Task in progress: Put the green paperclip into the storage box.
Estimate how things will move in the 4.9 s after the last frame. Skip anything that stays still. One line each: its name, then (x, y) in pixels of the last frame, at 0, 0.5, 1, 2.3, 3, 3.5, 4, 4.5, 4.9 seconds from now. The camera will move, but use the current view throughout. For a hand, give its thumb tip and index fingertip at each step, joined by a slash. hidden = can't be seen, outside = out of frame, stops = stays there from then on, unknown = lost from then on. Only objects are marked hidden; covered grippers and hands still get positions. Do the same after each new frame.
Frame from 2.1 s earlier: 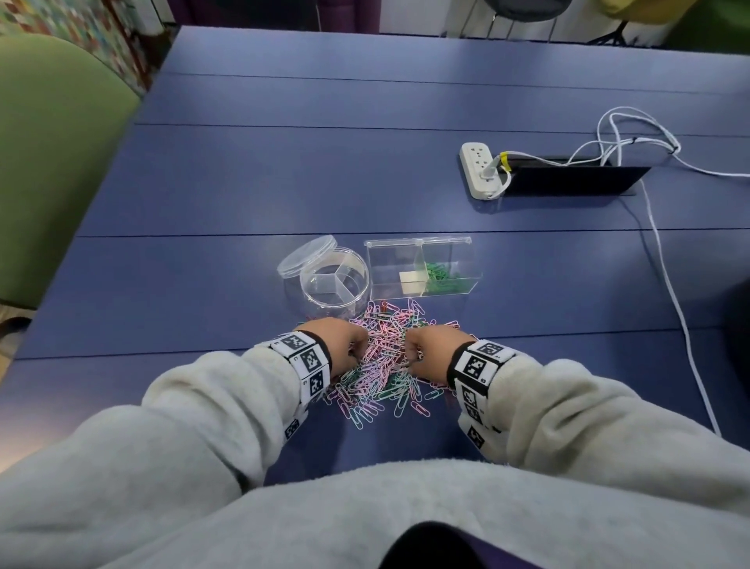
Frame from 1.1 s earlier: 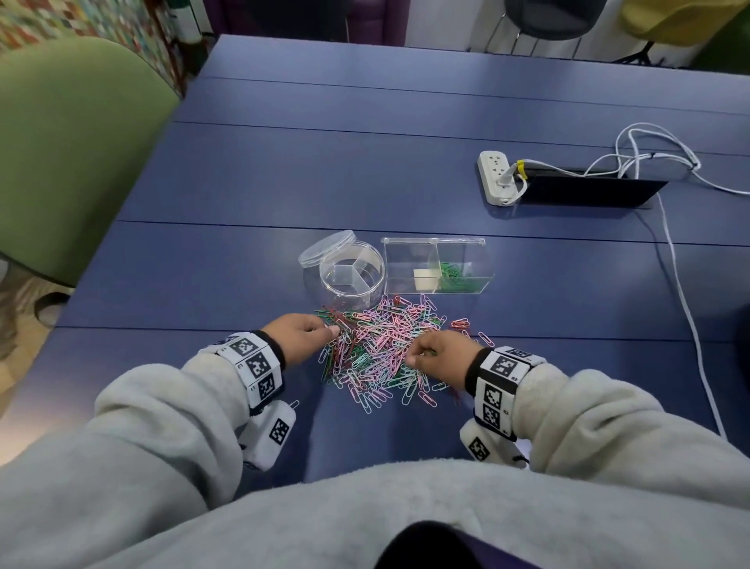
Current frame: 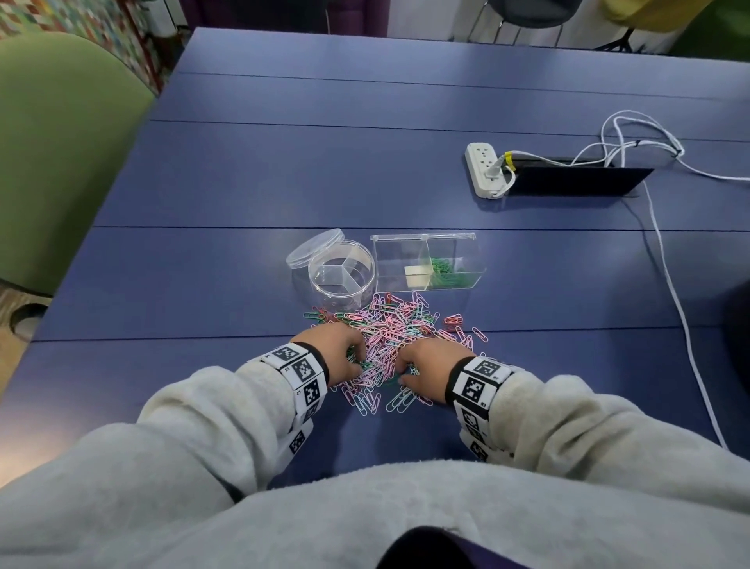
bunch of green paperclips: hidden hidden hidden (452, 340) hidden hidden hidden hidden (381, 345)
bunch of green paperclips: hidden hidden hidden (319, 318) (304, 351) (293, 376) (295, 358) (334, 366) (313, 362)
left hand: (364, 367)/(362, 359) (364, 365)/(360, 362) (338, 338)/(338, 347) (330, 321)/(309, 335) (324, 367)/(317, 370) (295, 356)/(291, 357) (309, 346)/(312, 353) (353, 378)/(353, 370) (323, 374)/(326, 364)
right hand: (399, 378)/(396, 372) (399, 379)/(394, 375) (400, 384)/(396, 379) (454, 335)/(436, 338) (365, 364)/(378, 370) (352, 371)/(359, 367) (379, 331)/(374, 342) (386, 334)/(389, 344) (368, 353)/(363, 353)

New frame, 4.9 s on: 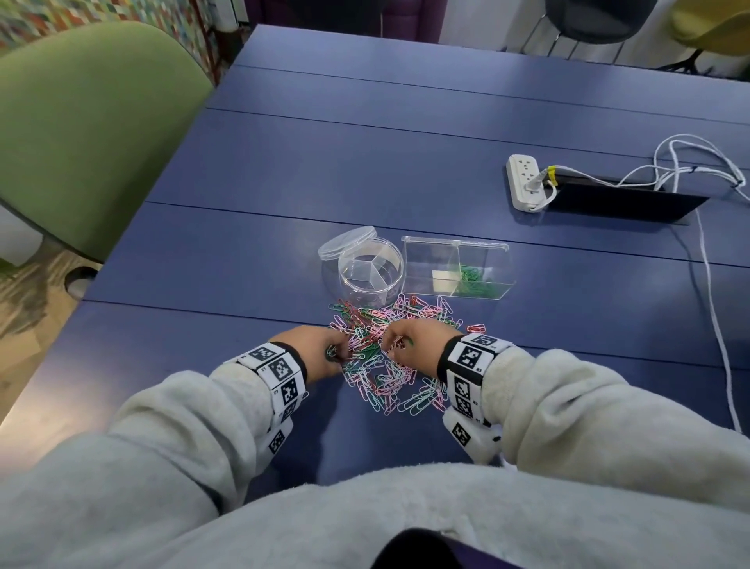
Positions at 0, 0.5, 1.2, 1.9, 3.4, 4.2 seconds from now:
bunch of green paperclips: (401, 344) (381, 341) (393, 327) (406, 311) (447, 328) (465, 344)
bunch of green paperclips: (333, 352) (341, 354) (329, 332) (335, 324) (359, 349) (375, 369)
left hand: (341, 365)/(345, 356) (345, 366)/(346, 355) (342, 336)/(340, 337) (344, 327)/(341, 334) (382, 364)/(365, 360) (381, 387)/(384, 376)
right hand: (387, 350)/(382, 350) (381, 345)/(366, 338) (380, 352)/(374, 346) (402, 313)/(405, 328) (416, 343)/(437, 343) (426, 347)/(459, 359)

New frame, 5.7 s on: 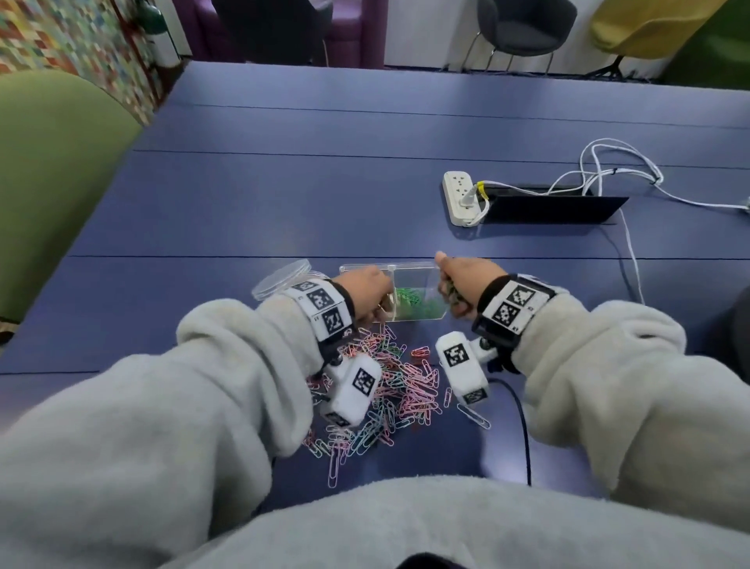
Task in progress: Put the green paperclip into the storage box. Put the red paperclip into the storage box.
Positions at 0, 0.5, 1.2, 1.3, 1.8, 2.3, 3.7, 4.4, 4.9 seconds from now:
bunch of green paperclips: (454, 296) (449, 285) (417, 295) stops
left hand: (385, 285)/(387, 296) (423, 259)/(423, 264) (381, 305)/(381, 307) (371, 332)/(371, 332) (389, 359)/(398, 358) (387, 356)/(390, 358) (343, 348)/(346, 352) (349, 373)/(349, 366) (368, 381)/(374, 380)
right hand: (437, 253)/(444, 279) (438, 270)/(440, 267) (444, 300)/(437, 301) (439, 324)/(432, 327) (420, 356)/(415, 351) (415, 357)/(418, 355) (421, 363)/(425, 362) (423, 371)/(427, 374) (455, 378)/(433, 377)

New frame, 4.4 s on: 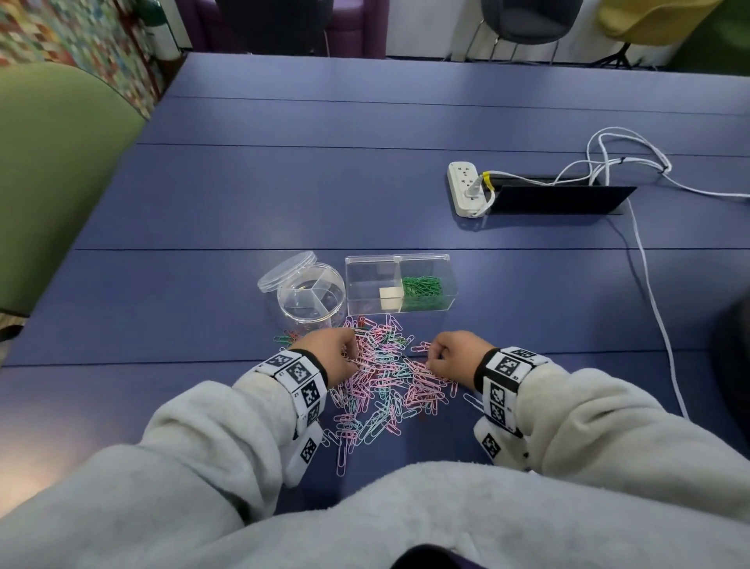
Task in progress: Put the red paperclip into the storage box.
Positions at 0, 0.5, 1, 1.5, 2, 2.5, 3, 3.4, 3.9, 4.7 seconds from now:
bunch of red paperclips: hidden hidden hidden hidden hidden hidden hidden (321, 372) (310, 359) (330, 358)
left hand: (356, 364)/(355, 358) (375, 372)/(380, 371) (347, 374)/(355, 368) (375, 378)/(366, 374) (363, 381)/(363, 375) (365, 391)/(364, 388) (333, 339)/(340, 351) (311, 355)/(330, 355) (324, 366)/(318, 368) (340, 366)/(339, 355)
right hand: (429, 362)/(434, 365) (462, 369)/(439, 368) (451, 393)/(448, 409) (416, 420)/(433, 415) (435, 428)/(434, 427) (467, 390)/(447, 381) (429, 393)/(446, 396) (425, 395)/(434, 394) (451, 388)/(457, 383) (443, 378)/(446, 382)

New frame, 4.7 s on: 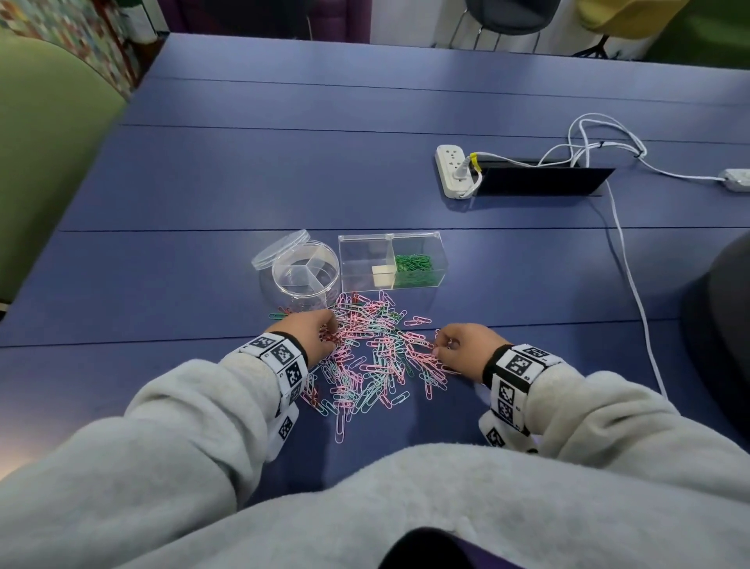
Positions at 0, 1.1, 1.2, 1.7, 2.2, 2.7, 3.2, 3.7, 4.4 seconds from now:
bunch of red paperclips: (326, 332) hidden hidden (277, 361) hidden hidden hidden (310, 387) hidden
left hand: (335, 340)/(334, 330) (287, 340)/(291, 346) (281, 333)/(287, 345) (287, 340)/(264, 342) (283, 435)/(296, 421) (294, 396)/(282, 398) (268, 375)/(281, 364) (315, 396)/(326, 391) (320, 372)/(313, 370)
right hand: (435, 348)/(438, 352) (396, 328)/(390, 344) (382, 336)/(386, 347) (346, 374)/(343, 373) (344, 375)/(347, 375) (345, 370)/(349, 370) (356, 370)/(356, 370) (352, 376)/(349, 377) (351, 359)/(354, 359)

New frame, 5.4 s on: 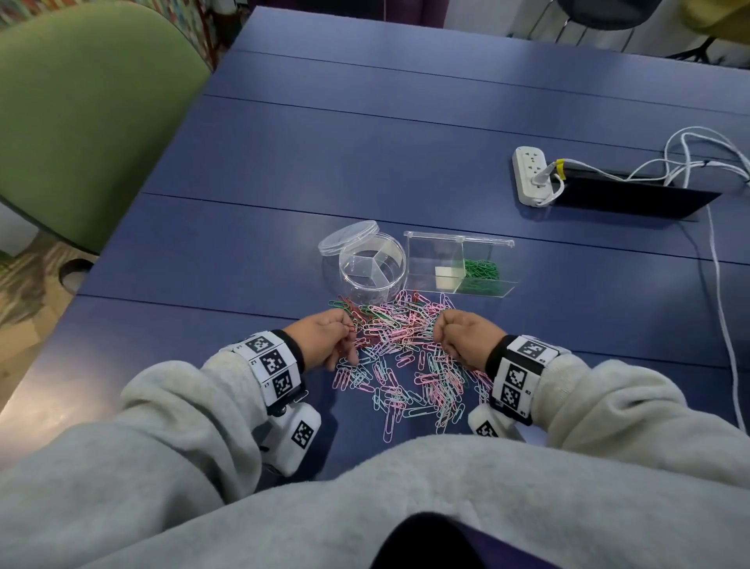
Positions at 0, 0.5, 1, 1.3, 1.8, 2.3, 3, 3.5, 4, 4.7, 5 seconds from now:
bunch of red paperclips: (349, 346) (336, 347) (331, 357) (328, 355) (332, 356) (342, 344) (333, 340) (332, 354) (332, 351) (330, 342) (334, 341)
left hand: (340, 329)/(350, 333) (318, 333)/(331, 340) (337, 339)/(320, 336) (329, 366)/(344, 349) (329, 365)/(336, 362) (333, 347)/(333, 345) (310, 340)/(341, 343) (347, 340)/(320, 338) (335, 361)/(340, 357) (307, 333)/(309, 341) (313, 335)/(334, 340)
right hand: (450, 332)/(435, 339) (406, 337)/(415, 349) (372, 337)/(369, 333) (368, 341)/(370, 337) (408, 342)/(413, 342) (436, 323)/(444, 330) (433, 329)/(422, 330) (401, 337)/(401, 327) (433, 341)/(439, 341) (406, 338)/(410, 338) (440, 343)/(439, 349)

